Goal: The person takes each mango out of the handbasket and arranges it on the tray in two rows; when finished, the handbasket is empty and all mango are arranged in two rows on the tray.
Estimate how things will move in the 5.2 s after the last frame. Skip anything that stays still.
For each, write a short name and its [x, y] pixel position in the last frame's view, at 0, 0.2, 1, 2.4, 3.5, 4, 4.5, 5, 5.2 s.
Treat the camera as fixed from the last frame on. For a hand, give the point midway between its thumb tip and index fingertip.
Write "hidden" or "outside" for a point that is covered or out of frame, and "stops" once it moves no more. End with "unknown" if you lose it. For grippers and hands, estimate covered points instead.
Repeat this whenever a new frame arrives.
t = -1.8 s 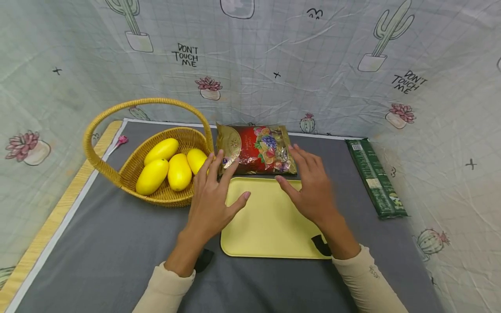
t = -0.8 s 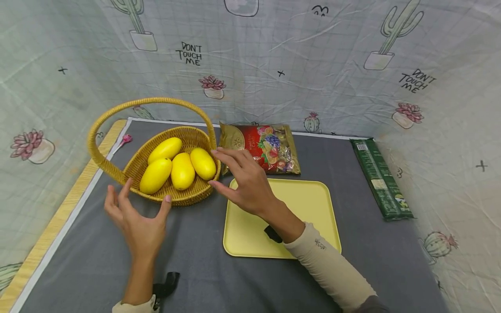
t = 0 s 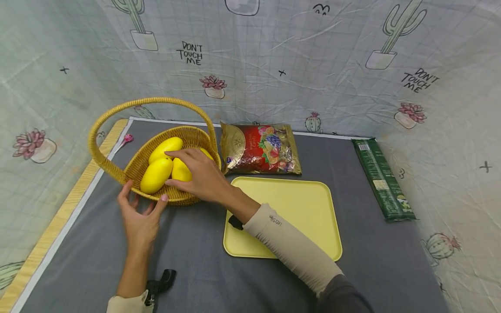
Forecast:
yellow mango: [157, 175] [157, 175] [155, 176] [186, 167] [247, 174] [252, 185] stops
right hand: [163, 169] [158, 167] [151, 167] [191, 161] [256, 172] [259, 183] [259, 185] [248, 179] [236, 178]

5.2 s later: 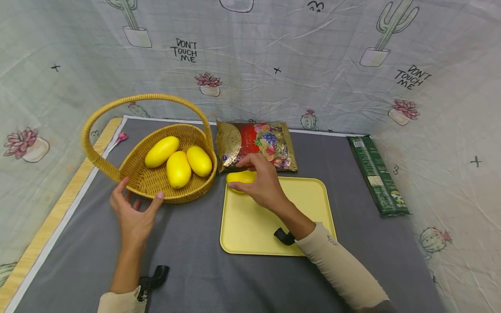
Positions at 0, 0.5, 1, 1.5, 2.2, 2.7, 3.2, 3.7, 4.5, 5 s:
yellow mango: [179, 170] [179, 170] [179, 170] [176, 168] [171, 172] [168, 173] [165, 168] [174, 164] [205, 168] [236, 174]
right hand: [232, 175] [198, 170] [178, 168] [167, 166] [164, 174] [163, 178] [161, 172] [169, 166] [201, 171] [235, 176]

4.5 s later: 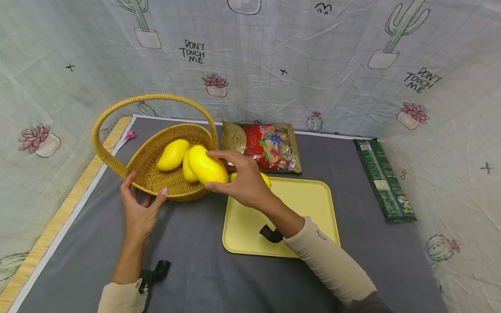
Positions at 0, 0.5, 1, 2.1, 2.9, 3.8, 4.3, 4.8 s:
yellow mango: [207, 167] [240, 174] [277, 177] [298, 185] hidden [298, 186] stops
right hand: [205, 169] [239, 176] [277, 180] [299, 188] [247, 171] [192, 159] [180, 160] [181, 161]

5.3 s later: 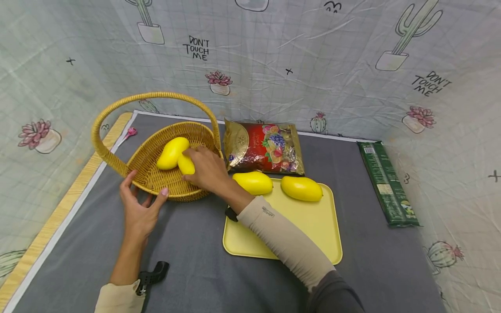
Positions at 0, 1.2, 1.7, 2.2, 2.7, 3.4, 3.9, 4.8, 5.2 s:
yellow mango: [187, 163] [194, 164] [212, 177] [234, 193] [243, 209] [244, 211] [249, 212] stops
right hand: [181, 165] [185, 165] [203, 178] [226, 197] [239, 215] [241, 217] [220, 203] [166, 157] [161, 144]

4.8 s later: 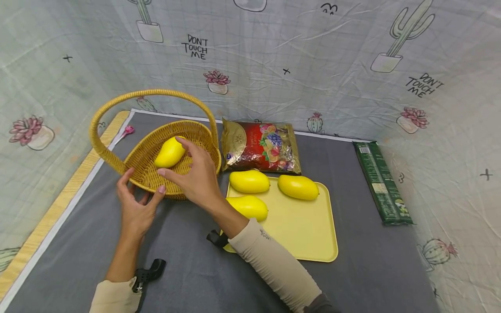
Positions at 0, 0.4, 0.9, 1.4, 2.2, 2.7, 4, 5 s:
yellow mango: [171, 151] [171, 150] [167, 151] [165, 157] [164, 154] [175, 158] [234, 180] [285, 206]
right hand: [164, 154] [159, 142] [161, 140] [157, 150] [155, 148] [166, 153] [228, 179] [283, 207]

